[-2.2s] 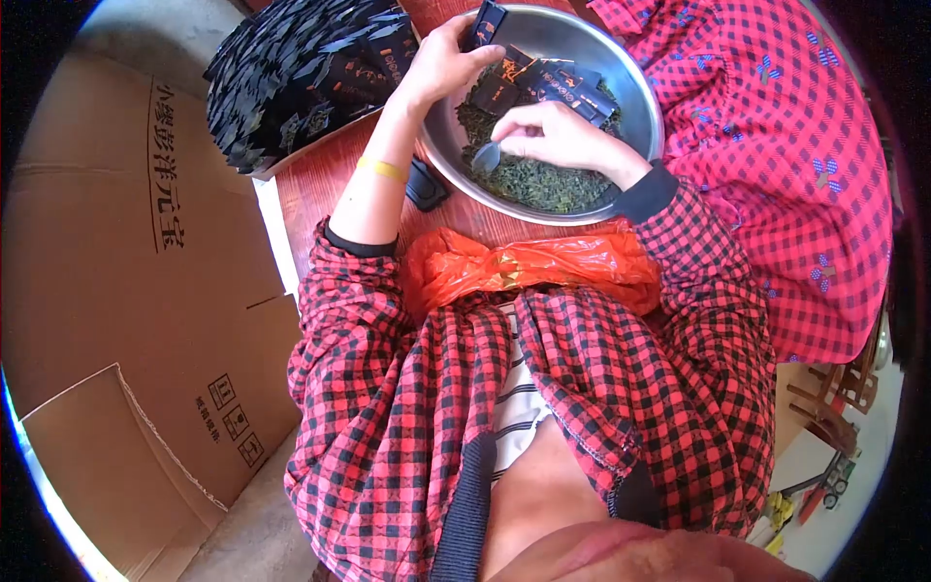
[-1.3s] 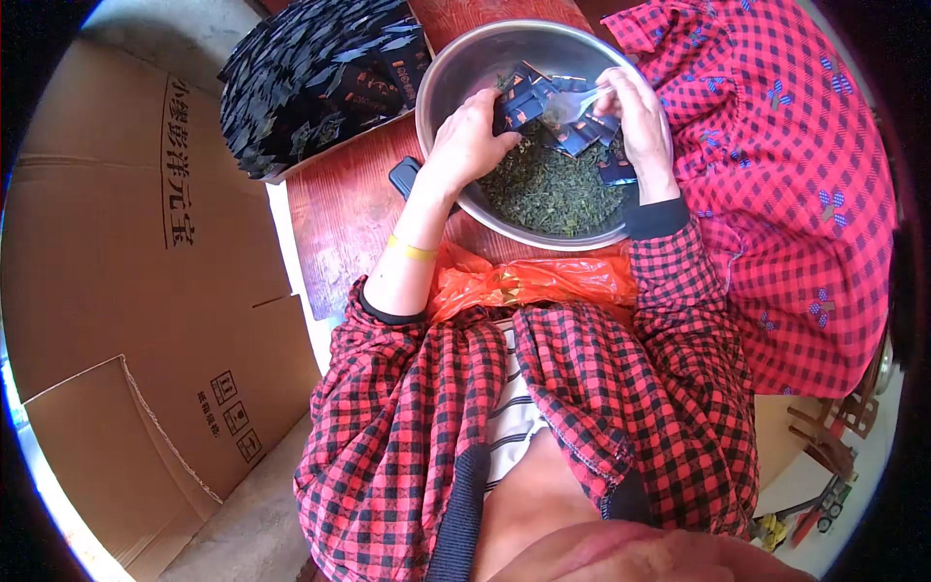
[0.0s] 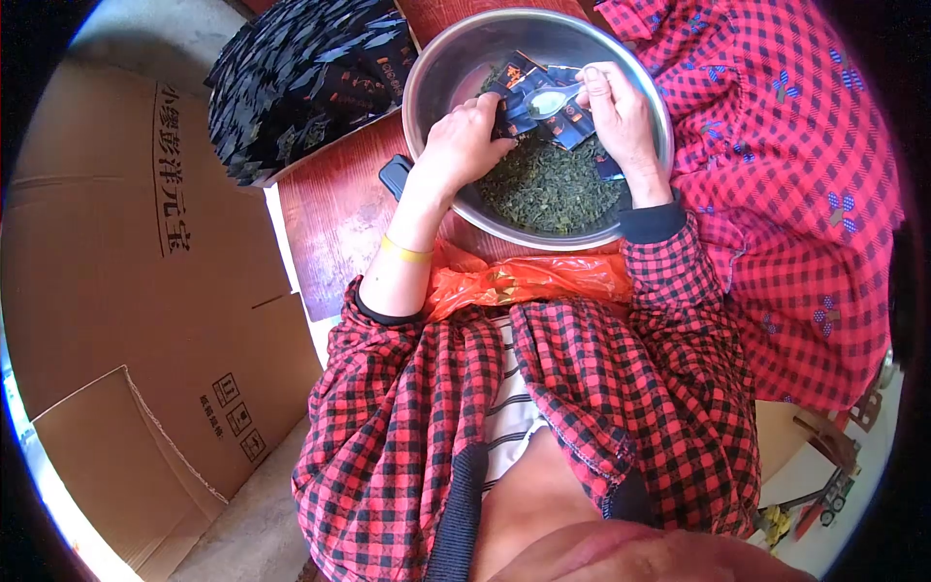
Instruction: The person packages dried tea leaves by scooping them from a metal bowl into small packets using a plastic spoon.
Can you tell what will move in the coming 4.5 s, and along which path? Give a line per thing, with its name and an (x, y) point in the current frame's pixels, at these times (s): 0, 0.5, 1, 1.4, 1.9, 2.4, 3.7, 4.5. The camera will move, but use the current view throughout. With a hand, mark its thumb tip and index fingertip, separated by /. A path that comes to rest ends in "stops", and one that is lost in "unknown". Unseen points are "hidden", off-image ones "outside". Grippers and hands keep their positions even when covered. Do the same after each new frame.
clear plastic spoon: (553, 100) (546, 88) (538, 177) (561, 107) (556, 75) (535, 175) (526, 178) (534, 82)
small black tea packet: (512, 113) (510, 110) (502, 98) (511, 106) (505, 98) (497, 92) (487, 80) (502, 101)
left hand: (508, 142)/(493, 98) (504, 135)/(488, 94) (501, 120)/(482, 77) (507, 131)/(496, 86) (505, 126)/(490, 86) (499, 114)/(478, 71) (494, 101)/(464, 59) (503, 125)/(491, 79)
right hand: (591, 72)/(581, 76) (580, 80)/(577, 74) (535, 152)/(539, 155) (614, 75)/(595, 82) (590, 85)/(591, 76) (538, 143)/(539, 156) (533, 153)/(531, 161) (565, 101)/(564, 85)

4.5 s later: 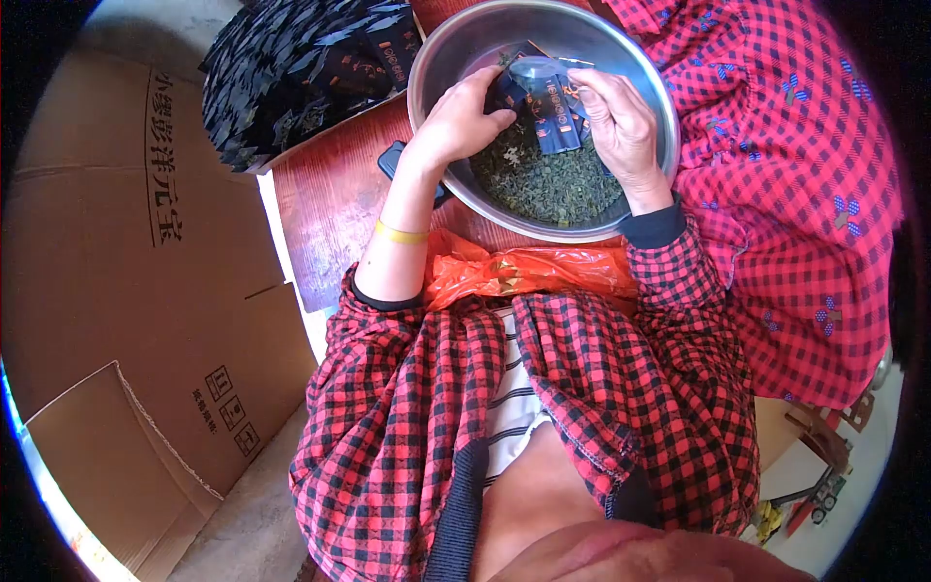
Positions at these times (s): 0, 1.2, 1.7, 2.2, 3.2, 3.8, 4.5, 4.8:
clear plastic spoon: (544, 70) (557, 76) (559, 62) (544, 161) (553, 76) (536, 144) (542, 99) (519, 154)
small black tea packet: (508, 89) (508, 85) (508, 82) (496, 72) (505, 79) (495, 76) (489, 66) (506, 76)
left hand: (508, 113)/(497, 66) (512, 113)/(496, 65) (510, 109)/(494, 64) (505, 97)/(482, 53) (512, 106)/(497, 66) (505, 97)/(482, 60) (506, 94)/(485, 60) (517, 103)/(502, 59)
right hand: (575, 91)/(575, 74) (626, 70)/(602, 70) (595, 80)/(595, 67) (554, 124)/(550, 138) (602, 78)/(595, 70) (560, 106)/(552, 115) (581, 95)/(573, 90) (533, 131)/(536, 76)

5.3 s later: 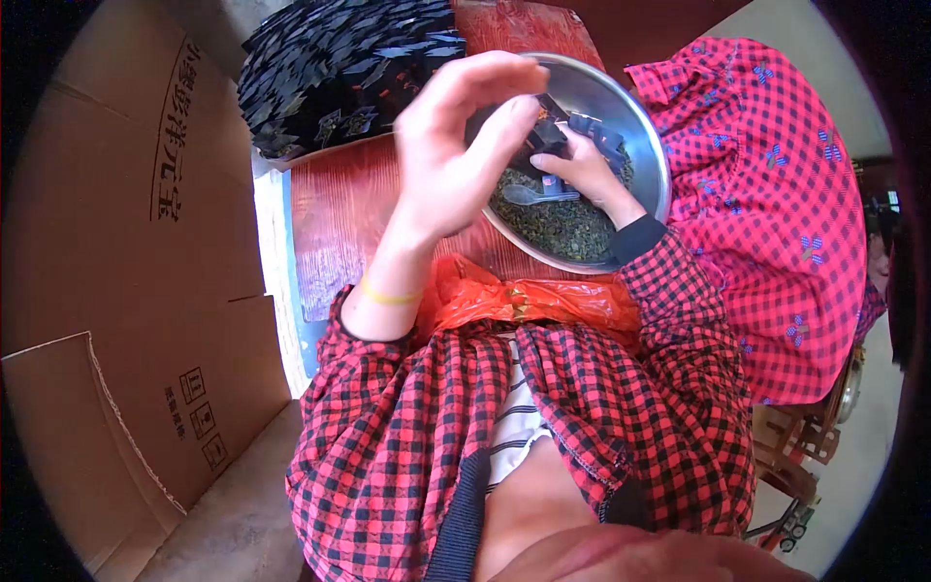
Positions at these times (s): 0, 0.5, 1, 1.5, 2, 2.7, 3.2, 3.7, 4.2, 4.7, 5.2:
clear plastic spoon: (532, 196) (532, 196) (532, 196) (532, 196) (532, 196) (532, 196) (532, 196) (532, 196) (532, 196) (524, 183) (518, 171)
small black tea packet: (541, 131) (519, 107) hidden hidden hidden hidden hidden hidden hidden hidden hidden
small black tea packet: (556, 178) (556, 178) (556, 178) (560, 160) (607, 179) (573, 117) (576, 131) (583, 130) (567, 104) stops
left hand: (525, 105)/(525, 66) outside outside (613, 197)/(638, 187) (558, 156)/(599, 127) (546, 137)/(541, 127) (563, 156)/(541, 130) (570, 147)/(557, 129) (545, 122)/(528, 87) (547, 126)/(540, 96) (545, 119)/(537, 87)
right hand: (535, 155)/(530, 128) (545, 104)/(541, 83) (477, 55)/(473, 33) (550, 150)/(549, 116) (570, 122)/(550, 119) (587, 123)/(584, 105) (577, 133)/(575, 126) (580, 139)/(573, 132) (558, 185)/(557, 179) (550, 181)/(543, 174) (545, 161)/(534, 157)

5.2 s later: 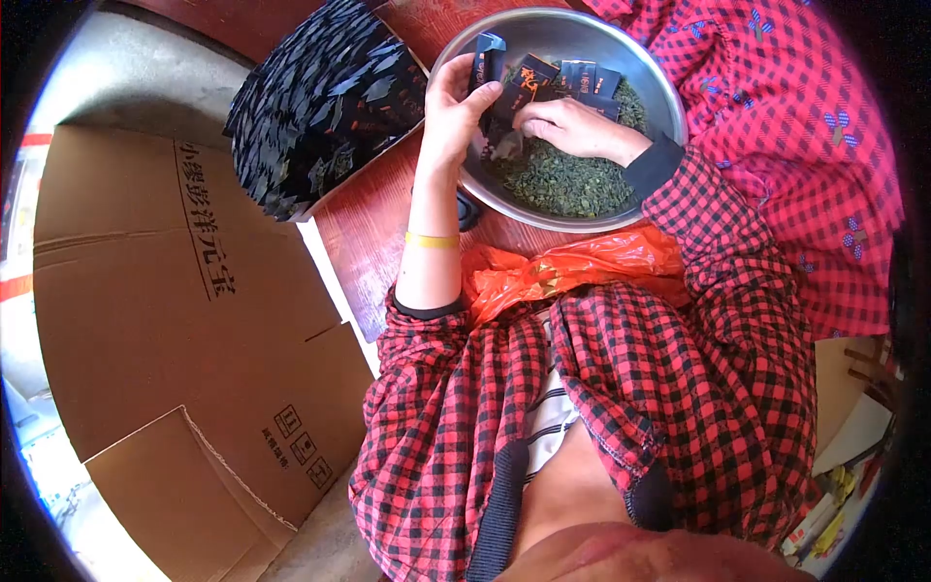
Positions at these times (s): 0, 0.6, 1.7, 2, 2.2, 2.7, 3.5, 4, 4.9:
clear plastic spoon: (509, 143) (551, 126) (534, 87) (556, 61) (576, 131) (563, 119) (543, 119) (546, 108) (521, 90)
small black tea packet: (487, 65) (502, 83) (513, 103) (511, 98) (496, 95) (517, 100) (482, 82) (503, 95) (511, 108)
left hand: (500, 86)/(480, 57) (508, 105)/(499, 72) (525, 127)/(508, 89) (527, 123)/(503, 88) (521, 116)/(489, 83) (528, 129)/(511, 93) (501, 96)/(484, 71) (520, 112)/(507, 87) (528, 126)/(519, 99)
right hand: (526, 124)/(518, 124) (554, 77)/(551, 94) (546, 77)/(540, 73) (587, 54)/(577, 45) (580, 103)/(580, 101) (573, 71)/(573, 85) (546, 90)/(545, 89) (559, 64)/(553, 79) (541, 84)/(536, 78)

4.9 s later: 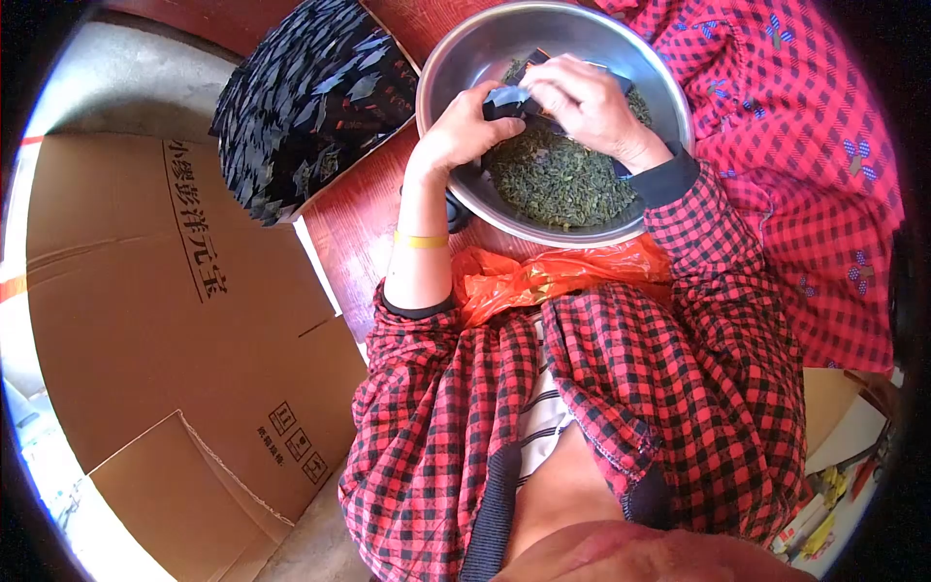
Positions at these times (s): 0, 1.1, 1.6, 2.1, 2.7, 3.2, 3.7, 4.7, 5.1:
clear plastic spoon: (512, 95) (528, 67) (536, 71) (529, 160) stops
small black tea packet: (503, 106) (500, 102) (486, 89) (509, 107) (514, 122) (517, 101) (517, 88) stops
left hand: (521, 126)/(513, 97) (518, 120)/(502, 88) (510, 106)/(498, 84) (523, 132)/(515, 102) (519, 147)/(526, 115) (516, 106)/(517, 110) (515, 92)/(518, 99) (487, 92)/(488, 84) (486, 92)/(485, 79)
right hand: (535, 85)/(530, 77) (579, 42)/(559, 46) (570, 49)/(567, 44) (539, 93)/(529, 86) (531, 139)/(523, 122) (537, 95)/(526, 69) (531, 96)/(528, 88) (537, 100)/(501, 70) (534, 106)/(512, 62)

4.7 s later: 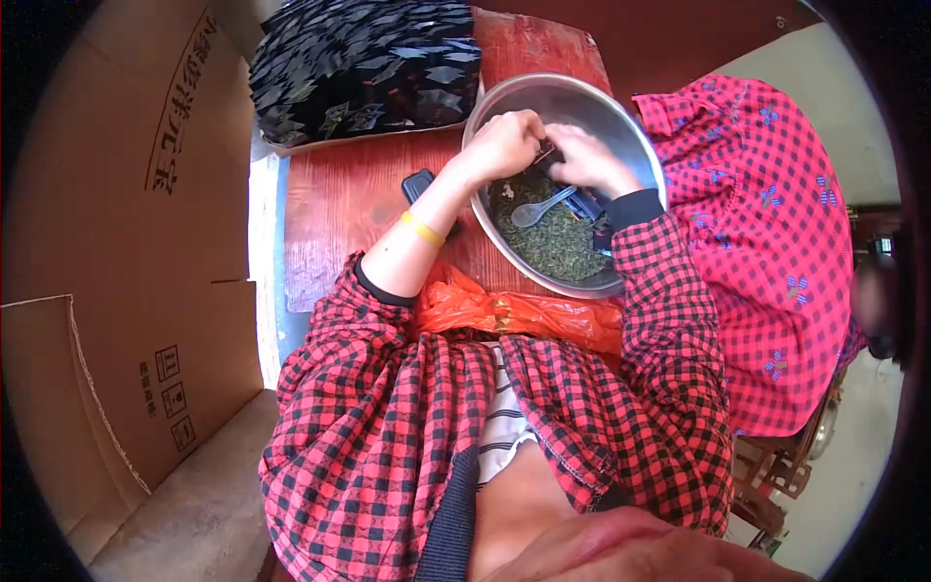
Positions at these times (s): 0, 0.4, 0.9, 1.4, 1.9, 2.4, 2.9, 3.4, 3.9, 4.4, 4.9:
clear plastic spoon: (537, 210) (537, 210) (537, 210) (537, 210) (537, 210) (537, 210) (537, 210) (525, 178) (524, 177) (574, 206) (612, 128)
small black tea packet: hidden hidden (560, 146) (564, 136) (563, 133) (565, 136) (554, 119) (550, 115) (547, 105) (552, 128) (546, 139)
left hand: (533, 140)/(534, 134) (532, 140)/(534, 129) (541, 160)/(558, 120) (533, 141)/(539, 133) (555, 160)/(557, 96) (557, 163)/(562, 108) (556, 149)/(542, 101) (556, 144)/(543, 99) (561, 133)/(546, 96) (548, 151)/(546, 106) (547, 160)/(542, 116)
right hand: (557, 167)/(542, 129) (554, 170)/(556, 127) (546, 164)/(550, 118) (597, 133)/(579, 115) (574, 123)/(567, 128) (589, 124)/(572, 128) (538, 176)/(555, 181) (526, 192)/(535, 180) (524, 167)/(514, 166) (560, 168)/(554, 187) (620, 111)/(608, 110)

